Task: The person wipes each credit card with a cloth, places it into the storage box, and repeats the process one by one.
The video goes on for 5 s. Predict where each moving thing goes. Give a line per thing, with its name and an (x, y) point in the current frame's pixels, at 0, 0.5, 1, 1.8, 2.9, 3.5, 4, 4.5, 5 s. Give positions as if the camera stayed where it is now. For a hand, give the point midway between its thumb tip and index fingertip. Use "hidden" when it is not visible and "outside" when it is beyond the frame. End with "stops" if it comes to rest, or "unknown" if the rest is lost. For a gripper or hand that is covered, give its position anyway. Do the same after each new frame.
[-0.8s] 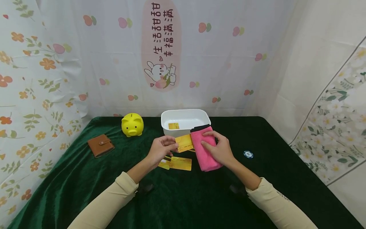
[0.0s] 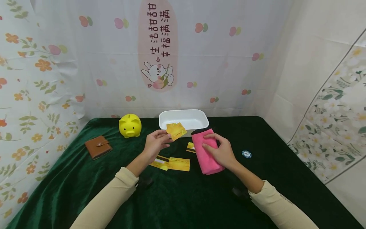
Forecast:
pink cloth with black trim: (207, 152) (205, 151) (204, 151) (212, 153) (217, 154) (219, 154) (215, 153) (210, 153) (207, 152)
yellow credit card: (177, 132) (174, 125) stops
left hand: (171, 134) (169, 127) (166, 128) (188, 143) (193, 146) (193, 148) (192, 149) (189, 147) (185, 146)
right hand: (206, 141) (204, 142) (204, 141) (210, 143) (215, 143) (217, 143) (213, 142) (209, 142) (205, 142)

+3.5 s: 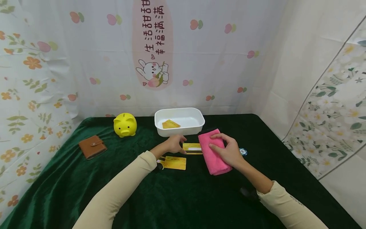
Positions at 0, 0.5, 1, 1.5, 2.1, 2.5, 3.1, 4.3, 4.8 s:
pink cloth with black trim: (214, 152) (210, 151) (206, 151) (202, 151) (197, 153) (192, 153) (189, 149) (196, 146) (199, 145)
yellow credit card: (192, 149) (191, 148) (188, 147) (184, 147) (178, 145) (175, 146) hidden (178, 141) (179, 140)
left hand: (189, 147) (188, 147) (185, 146) (180, 144) (176, 142) (176, 142) (177, 140) (175, 139) (173, 139)
right hand: (213, 141) (209, 140) (205, 141) (201, 141) (196, 143) (190, 143) (188, 141) (195, 137) (198, 136)

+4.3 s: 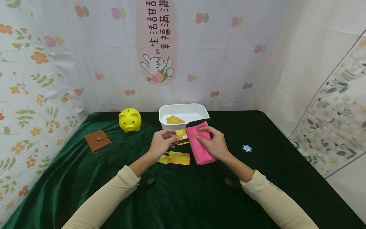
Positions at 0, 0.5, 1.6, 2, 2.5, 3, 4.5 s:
pink cloth with black trim: (201, 142) (204, 141) (209, 142) (209, 142) (208, 142) (208, 142) (190, 141)
yellow credit card: (183, 137) (183, 136) (185, 133) (186, 134) (183, 128) (182, 132) hidden
right hand: (200, 133) (203, 132) (207, 132) (208, 132) (207, 133) (207, 132) (190, 134)

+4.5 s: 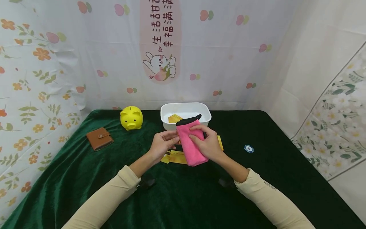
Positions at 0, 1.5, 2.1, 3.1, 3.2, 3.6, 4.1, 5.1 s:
pink cloth with black trim: (192, 141) (200, 138) (206, 137) (204, 144) (204, 144) (200, 146) (199, 148) (195, 150)
yellow credit card: hidden (180, 134) (174, 125) (176, 118) stops
yellow credit card: (165, 158) (165, 158) (165, 158) (165, 158) (165, 158) (165, 158) (160, 155) (159, 152)
left hand: (181, 135) (175, 135) (169, 127) (171, 126) (172, 128) (166, 143) (157, 152) (153, 148)
right hand: (192, 134) (200, 129) (207, 127) (205, 133) (204, 132) (201, 135) (199, 137) (194, 139)

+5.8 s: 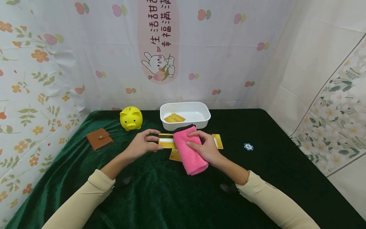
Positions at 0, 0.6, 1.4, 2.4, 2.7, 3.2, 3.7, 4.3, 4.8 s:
pink cloth with black trim: (190, 150) (183, 144) (184, 144) (193, 142) (196, 141) (199, 141) stops
yellow credit card: (168, 141) (168, 139) hidden (174, 137) (175, 136) (176, 135) (179, 135) (179, 135) (175, 133)
left hand: (162, 139) (170, 135) (172, 136) (170, 137) (170, 137) stops
right hand: (189, 139) (183, 135) (184, 135) (193, 134) (197, 133) (199, 132) stops

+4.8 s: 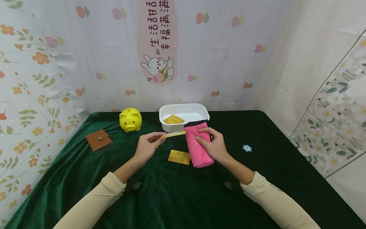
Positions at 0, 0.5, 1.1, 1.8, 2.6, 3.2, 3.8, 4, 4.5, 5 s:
pink cloth with black trim: (199, 144) (199, 143) (193, 145) (186, 147) (185, 146) (190, 144) (195, 142) (198, 141) (201, 142) (201, 143)
yellow credit card: (174, 134) (173, 137) (173, 140) hidden hidden (173, 141) (175, 138) (175, 135) (173, 124) (174, 121)
left hand: (167, 136) (166, 139) (171, 142) (173, 143) (173, 144) (171, 144) (170, 142) (169, 140) (168, 129) (170, 126)
right hand: (199, 134) (200, 134) (194, 137) (186, 139) (185, 139) (190, 137) (195, 134) (197, 133) (200, 133) (201, 134)

